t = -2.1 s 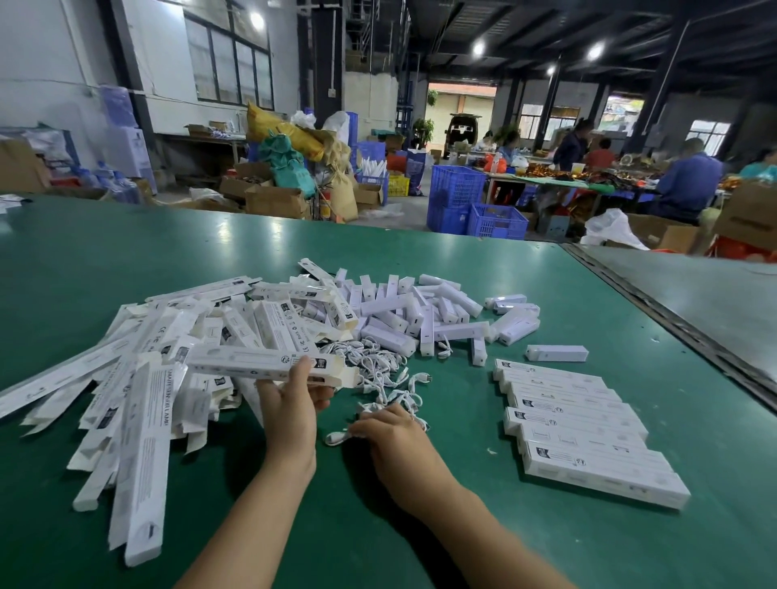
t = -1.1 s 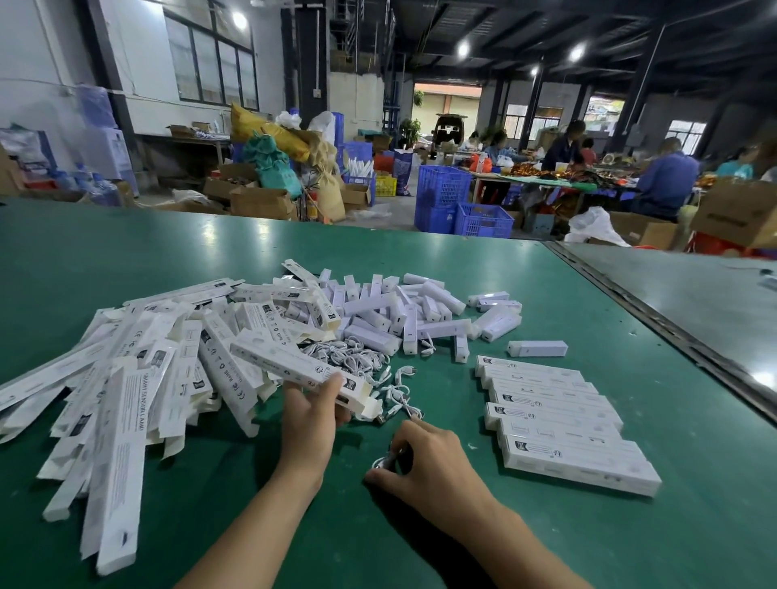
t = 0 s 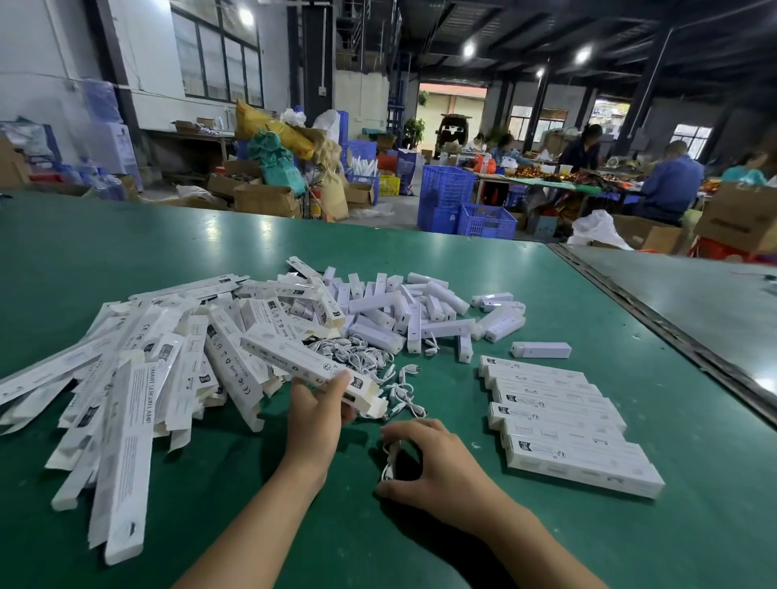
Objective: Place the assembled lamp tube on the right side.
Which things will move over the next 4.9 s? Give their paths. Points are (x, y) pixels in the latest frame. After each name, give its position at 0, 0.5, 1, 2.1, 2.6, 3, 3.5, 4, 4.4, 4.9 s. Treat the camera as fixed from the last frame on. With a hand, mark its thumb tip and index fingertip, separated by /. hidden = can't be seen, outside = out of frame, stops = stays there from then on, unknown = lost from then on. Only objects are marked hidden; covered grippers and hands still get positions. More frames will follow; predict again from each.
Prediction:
long white lamp box: (310, 368) (314, 369) (337, 369) (355, 368) (357, 370) (381, 376) (398, 375) (388, 370) (387, 374) (397, 380)
coiled white cable: (390, 461) (404, 441) (418, 415) hidden hidden hidden hidden hidden hidden hidden
left hand: (343, 373)/(337, 385) (345, 373)/(340, 387) (373, 382)/(367, 377) (394, 390)/(382, 378) (395, 388)/(389, 384) (404, 395)/(407, 400) (415, 409)/(412, 365) (414, 410)/(396, 358) (410, 408)/(400, 367) (399, 403)/(408, 370)
right hand: (374, 486)/(377, 428) (387, 460)/(396, 407) (407, 426)/(418, 397) (418, 411)/(413, 417) (411, 416)/(413, 427) (416, 424)/(441, 430) (412, 417)/(429, 423) (421, 422)/(416, 415) (418, 430)/(409, 410) (414, 425)/(423, 397)

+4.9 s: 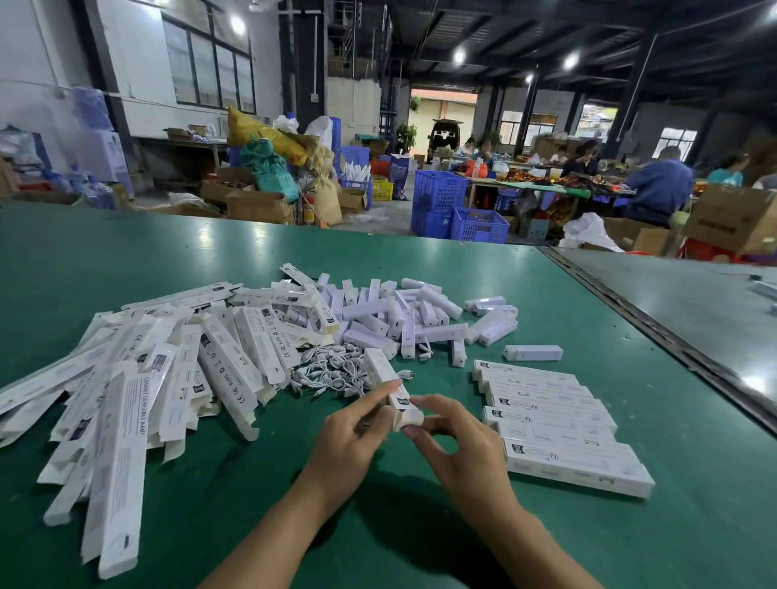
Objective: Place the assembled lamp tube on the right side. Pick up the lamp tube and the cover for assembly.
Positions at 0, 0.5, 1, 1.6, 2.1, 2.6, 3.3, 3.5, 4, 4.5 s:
long white lamp box: (390, 386) (380, 383) (393, 392) (434, 388) (501, 427) (576, 484) (604, 509) (611, 518) (604, 500) (590, 463)
row of white lamp boxes: (550, 415) (550, 415) (550, 415) (550, 415) (550, 415) (550, 415) (550, 415) (550, 415) (557, 419) (543, 397)
left hand: (392, 410)/(401, 377) (391, 409)/(398, 377) (419, 446)/(414, 392) (404, 431)/(429, 399) (377, 409)/(376, 373) (373, 405)/(367, 373) (371, 404)/(366, 375) stops
right hand: (407, 430)/(416, 403) (410, 424)/(408, 414) (405, 436)/(415, 419) (434, 396)/(403, 412) (429, 418)/(426, 416) (466, 452)/(459, 469) (475, 437)/(488, 483) (484, 448)/(509, 504) (489, 445)/(492, 411) (486, 434)/(482, 400)

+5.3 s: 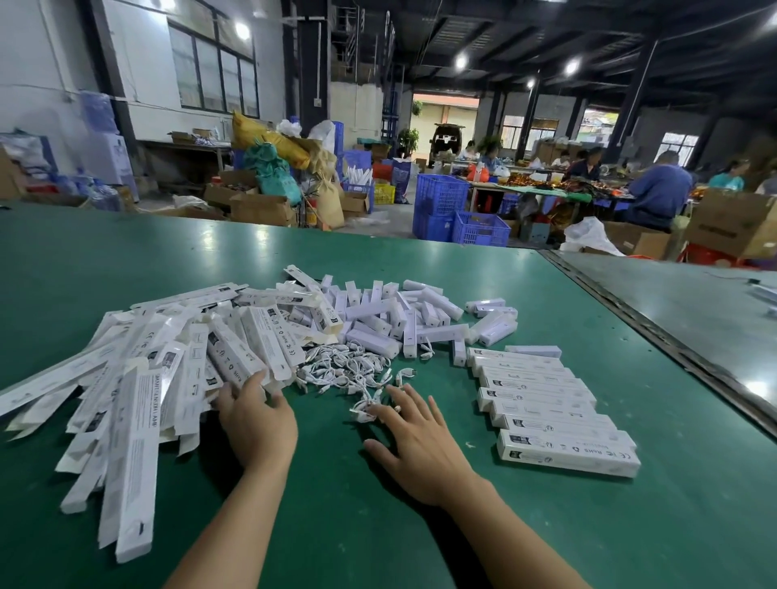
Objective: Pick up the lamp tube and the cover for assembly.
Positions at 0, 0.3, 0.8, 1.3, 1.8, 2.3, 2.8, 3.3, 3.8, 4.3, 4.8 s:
long white lamp box: (227, 367) (240, 348) (424, 374) (424, 410) (433, 404) (439, 396) (409, 380) (406, 384) (388, 374) (393, 375) (387, 369)
left hand: (271, 393)/(259, 373) (265, 382)/(254, 371) (415, 440)/(377, 418) (414, 447)/(419, 429) (397, 403)/(417, 404) (395, 418)/(415, 400) (384, 398)/(392, 376) (390, 407)/(398, 385) (382, 391)/(388, 372) (381, 402)/(396, 387) (382, 404)/(395, 386)
right hand: (366, 439)/(368, 405) (368, 441)/(370, 412) (424, 387)/(390, 411) (433, 383)/(420, 393) (446, 378)/(428, 393) (456, 378)/(430, 385) (413, 396)/(419, 397) (393, 411)/(408, 418) (395, 427)/(384, 400) (398, 402)/(399, 394) (400, 407)/(397, 404)

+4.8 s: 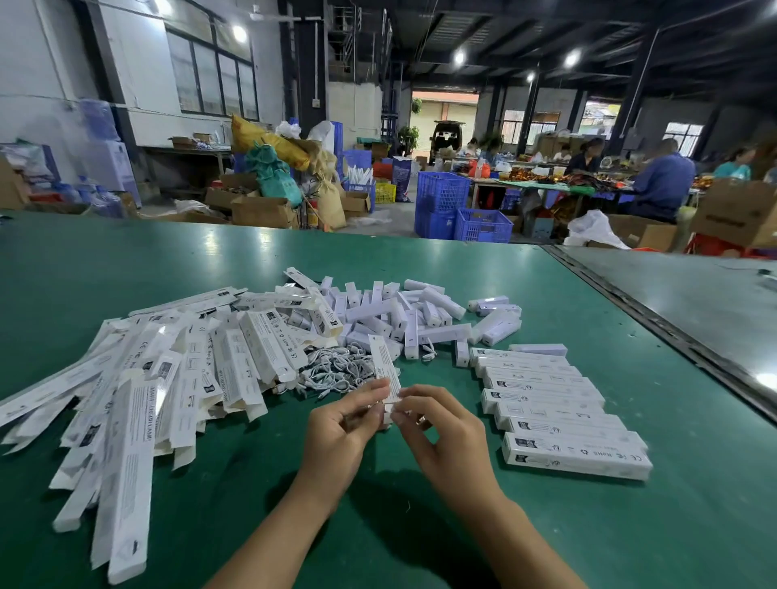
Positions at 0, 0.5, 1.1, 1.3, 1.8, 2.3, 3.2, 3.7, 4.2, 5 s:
long white lamp box: (385, 374) (381, 370) (378, 378) (383, 381) (386, 370) (398, 381) (388, 382) (386, 381) (383, 380) (360, 368)
left hand: (382, 410)/(394, 391) (389, 411)/(396, 394) (382, 409)/(391, 401) (378, 405)/(391, 397) (385, 408)/(395, 397) (389, 410)/(399, 393) (395, 433)/(407, 391) (403, 430)/(405, 395) (379, 404)/(383, 394) (369, 388)/(383, 388)

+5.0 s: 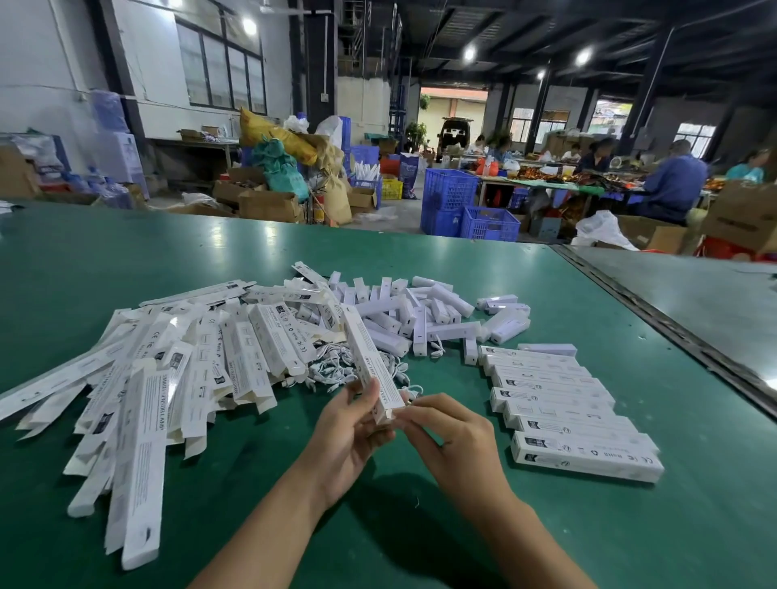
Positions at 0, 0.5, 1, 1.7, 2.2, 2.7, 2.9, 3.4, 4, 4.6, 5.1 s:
long white lamp box: (371, 363) (379, 371) (395, 372) (424, 385) (322, 370) (326, 375) (331, 376) (312, 365) (311, 365) (353, 369) (368, 379)
white lamp tube: (419, 332) (419, 332) (419, 332) (419, 332) (419, 332) (418, 324) (416, 319) (426, 352) (404, 393) (421, 399) (439, 406)
left hand: (380, 382)/(394, 383) (379, 385)/(399, 388) (390, 393)/(417, 399) (351, 383)/(412, 379) (339, 365)/(348, 373) (328, 359)/(337, 371) (329, 363)/(336, 379) (340, 370)/(324, 369) (337, 372)/(326, 367) (376, 383)/(368, 378) (387, 395)/(381, 381)
right hand: (403, 419)/(400, 411) (399, 419)/(404, 414) (389, 426)/(397, 420) (461, 380)/(476, 367) (422, 366)/(419, 364) (400, 356)/(413, 344) (416, 357)/(421, 349) (433, 390)/(432, 382) (434, 430)/(428, 427) (433, 413)/(444, 394) (434, 407)/(436, 401)

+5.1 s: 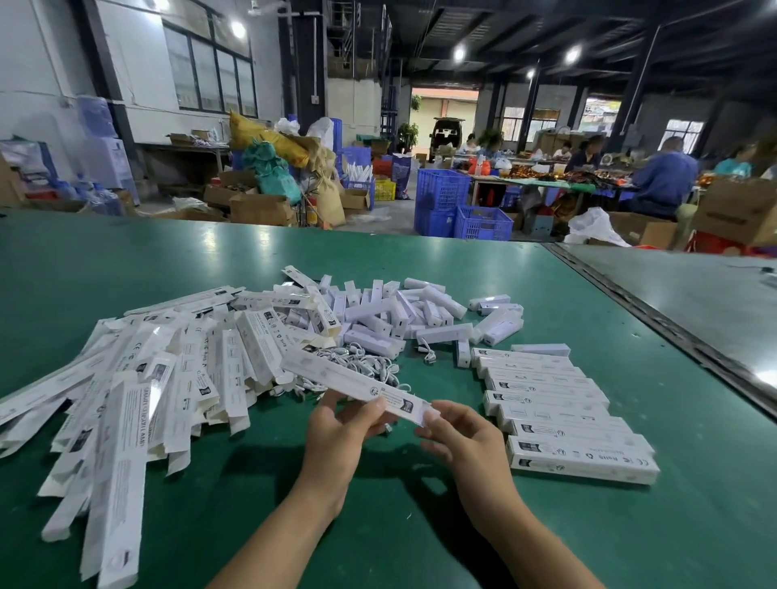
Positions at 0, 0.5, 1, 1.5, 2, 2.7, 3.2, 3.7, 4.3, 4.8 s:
long white lamp box: (357, 386) (360, 391) (360, 392) (335, 390) (317, 386) (317, 387) (320, 388) (321, 387) (326, 387) (353, 388)
coiled white cable: hidden hidden hidden (417, 406) (421, 424) (413, 456) (417, 459) (417, 457) (420, 431) (425, 423)
left hand: (377, 402)/(371, 388) (390, 408)/(385, 392) (390, 408)/(383, 394) (352, 394)/(354, 394) (336, 390)/(335, 397) (336, 389)/(335, 396) (338, 391)/(337, 395) (338, 390)/(335, 394) (345, 392)/(342, 393) (377, 404)/(374, 392)
right hand: (425, 414)/(427, 407) (430, 407)/(426, 415) (443, 398)/(426, 398) (407, 429)/(409, 403) (442, 421)/(434, 403) (396, 454)/(397, 441) (411, 457)/(416, 469) (408, 471)/(408, 466) (417, 440)/(417, 430) (419, 430)/(434, 427)

